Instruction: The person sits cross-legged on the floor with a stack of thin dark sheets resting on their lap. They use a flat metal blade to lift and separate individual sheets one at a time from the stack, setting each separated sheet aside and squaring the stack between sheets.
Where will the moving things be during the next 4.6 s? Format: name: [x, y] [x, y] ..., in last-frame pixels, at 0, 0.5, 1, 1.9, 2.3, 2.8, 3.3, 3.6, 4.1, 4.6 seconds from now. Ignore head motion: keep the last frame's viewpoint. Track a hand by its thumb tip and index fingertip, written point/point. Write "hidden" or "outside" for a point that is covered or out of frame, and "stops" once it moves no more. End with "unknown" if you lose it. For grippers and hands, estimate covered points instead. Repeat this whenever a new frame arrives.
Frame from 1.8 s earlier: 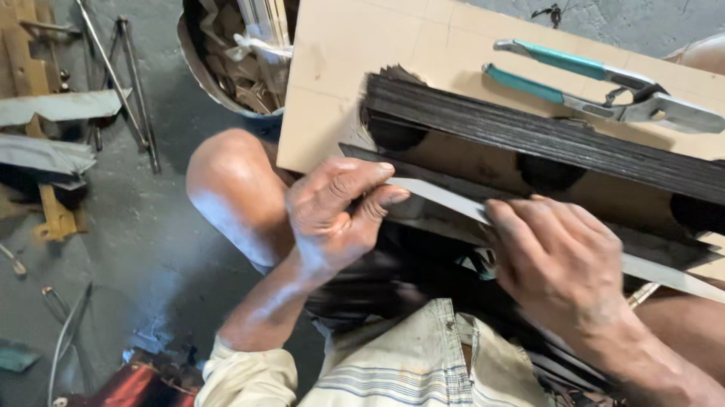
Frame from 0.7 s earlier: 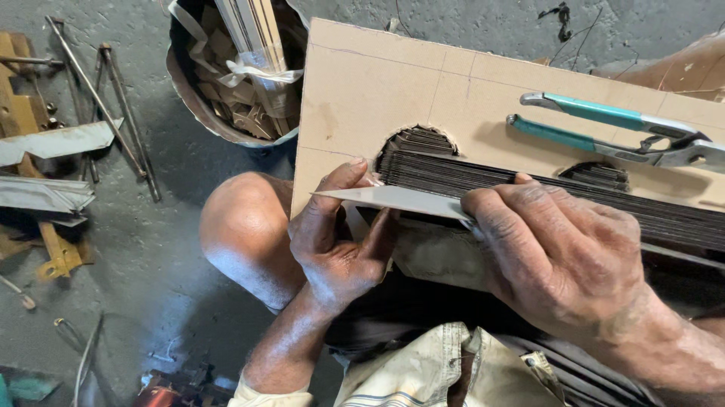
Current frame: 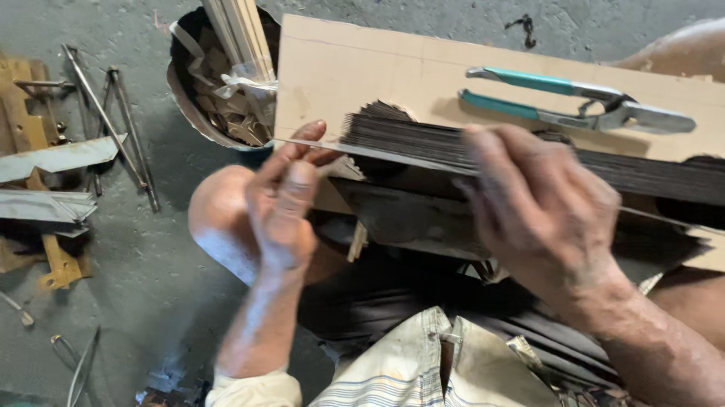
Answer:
thin grey steel lamination sheet: [498, 179] [502, 180] [540, 191] [537, 185] [533, 179] [527, 190] [528, 187] [527, 187] [529, 185] [523, 188]
left hand: [315, 167]/[316, 129] [279, 151]/[291, 142] [327, 160]/[304, 152] [330, 154]/[308, 144] [332, 141]/[311, 137] [325, 157]/[304, 147] [323, 158]/[300, 154] [324, 154]/[303, 147] [324, 155]/[304, 150] [324, 159]/[301, 155]
right hand: [480, 182]/[483, 137] [607, 203]/[644, 192] [634, 205]/[667, 198] [611, 189]/[632, 165] [607, 194]/[644, 164] [618, 218]/[637, 205] [628, 194]/[641, 192] [607, 218]/[638, 202] [633, 203]/[642, 192] [621, 207]/[637, 200]

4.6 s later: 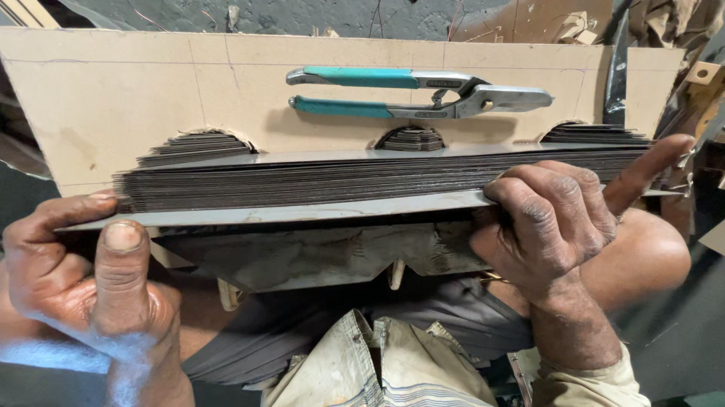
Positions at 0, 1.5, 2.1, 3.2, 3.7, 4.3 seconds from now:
thin grey steel lamination sheet: [383, 207] [398, 187] hidden hidden hidden hidden
thin grey steel lamination sheet: [389, 243] [389, 243] [389, 243] [410, 266] [399, 241] [477, 224]
left hand: [130, 228]/[106, 222] [225, 211]/[232, 200] [375, 288]/[361, 232] [376, 275]/[404, 244] [324, 241]/[331, 234] [460, 236]/[515, 206]
right hand: [483, 204]/[498, 191] [530, 187]/[519, 181] [417, 266]/[422, 235] [420, 284]/[436, 259] [550, 240]/[551, 238] [569, 239]/[595, 234]

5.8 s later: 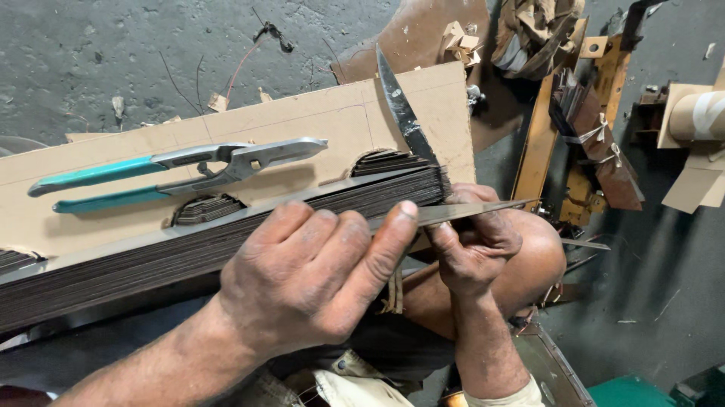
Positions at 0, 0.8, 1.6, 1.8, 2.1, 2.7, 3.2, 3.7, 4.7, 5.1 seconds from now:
thin grey steel lamination sheet: [244, 262] [253, 261] [227, 263] [231, 261] [240, 256] [229, 254] hidden hidden hidden hidden
thin grey steel lamination sheet: [159, 322] [159, 322] [159, 322] [159, 322] [159, 322] [159, 322] [159, 322] [159, 322] [174, 359] [132, 364]
left hand: [368, 252]/[401, 202] [396, 226]/[438, 191] [122, 295]/[131, 284] [123, 299]/[127, 281] [125, 282]/[132, 265] [113, 304]/[123, 291] [110, 292]/[120, 286] [217, 341]/[187, 293] [200, 375]/[161, 345] outside
right hand: [436, 222]/[447, 206] [420, 229]/[446, 204] [439, 217]/[446, 214] [442, 212]/[447, 210] [443, 210]/[446, 207] [422, 209]/[408, 202] [415, 208]/[399, 203] [273, 327]/[254, 286] [272, 333]/[253, 313] [322, 280]/[307, 270]

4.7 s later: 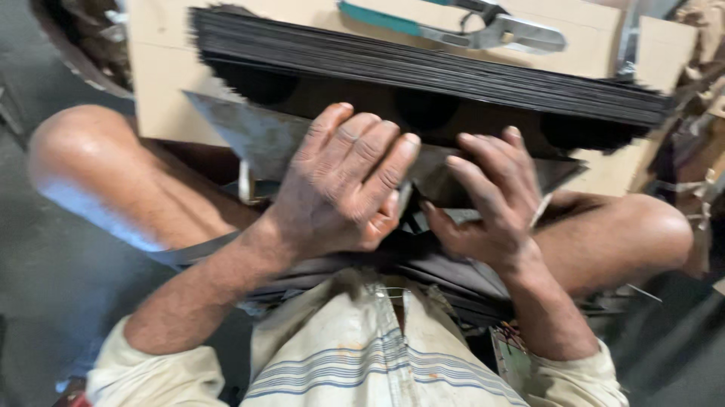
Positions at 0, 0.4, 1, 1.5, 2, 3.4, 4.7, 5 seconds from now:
thin grey steel lamination sheet: [402, 158] [356, 157] [337, 103] [325, 60] [320, 63] [400, 101] [414, 106] [413, 103]
left hand: [389, 193]/[406, 140] [251, 134]/[229, 114] [218, 115]/[121, 61] [231, 105]/[123, 46] [224, 90]/[178, 75] [139, 73]/[148, 73] [177, 75]/[158, 67] [192, 70]/[137, 24]
right hand: [430, 198]/[452, 160] [475, 179]/[485, 156] [331, 118]/[314, 85] [316, 90]/[299, 49] [305, 92]/[282, 50] [491, 129]/[505, 109] [469, 127]/[485, 96] [513, 139]/[503, 121]

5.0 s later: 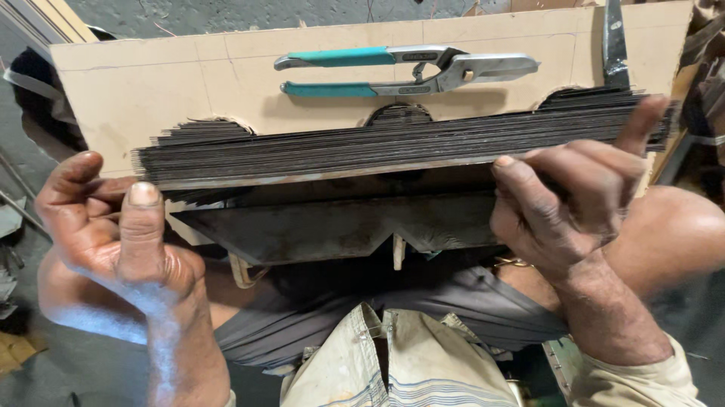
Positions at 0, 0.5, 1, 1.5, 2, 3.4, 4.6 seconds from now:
thin grey steel lamination sheet: [385, 168] [398, 166] [403, 163] hidden hidden hidden hidden
thin grey steel lamination sheet: [392, 215] [392, 215] [392, 215] [392, 215] [392, 215] [357, 201] [366, 193]
left hand: [152, 193]/[91, 161] [189, 182]/[128, 140] [232, 183]/[214, 174] [247, 181]/[228, 177] [374, 248]/[352, 185] [411, 241]/[413, 200] [588, 162]/[655, 114]
right hand: [507, 170]/[491, 158] [520, 166]/[498, 157] [554, 157]/[545, 146] [563, 147]/[553, 142] [419, 240]/[422, 204] [573, 211]/[591, 206] [610, 176]/[628, 158]

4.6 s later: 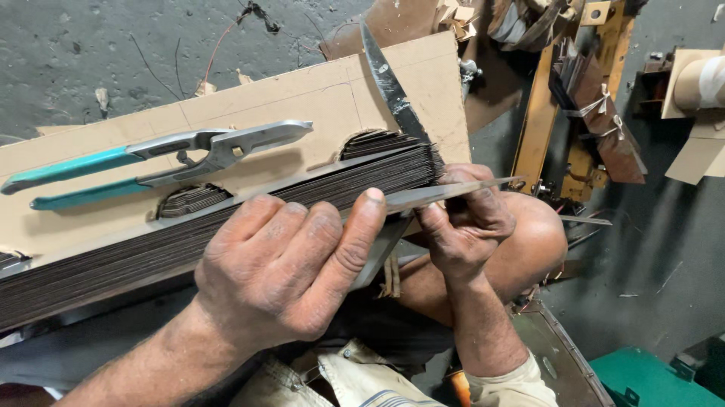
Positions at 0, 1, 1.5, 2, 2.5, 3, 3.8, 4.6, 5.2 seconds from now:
thin grey steel lamination sheet: [238, 249] [245, 240] [251, 243] [251, 253] [240, 246] [264, 241] [225, 252] [213, 250] [222, 248]
left hand: [343, 230]/[372, 182] [347, 235]/[380, 178] [339, 232]/[367, 174] [347, 226]/[370, 170] [353, 226]/[389, 183] [370, 218]/[407, 179] [152, 287]/[149, 277] [84, 288]/[89, 272] [116, 277]/[114, 272]
right hand: [426, 205]/[440, 183] [419, 208]/[434, 186] [413, 208]/[427, 192] [407, 203]/[420, 188] [414, 198]/[425, 178] [411, 198]/[424, 180] [464, 178]/[471, 184] [440, 185]/[446, 179] [430, 186]/[439, 184]

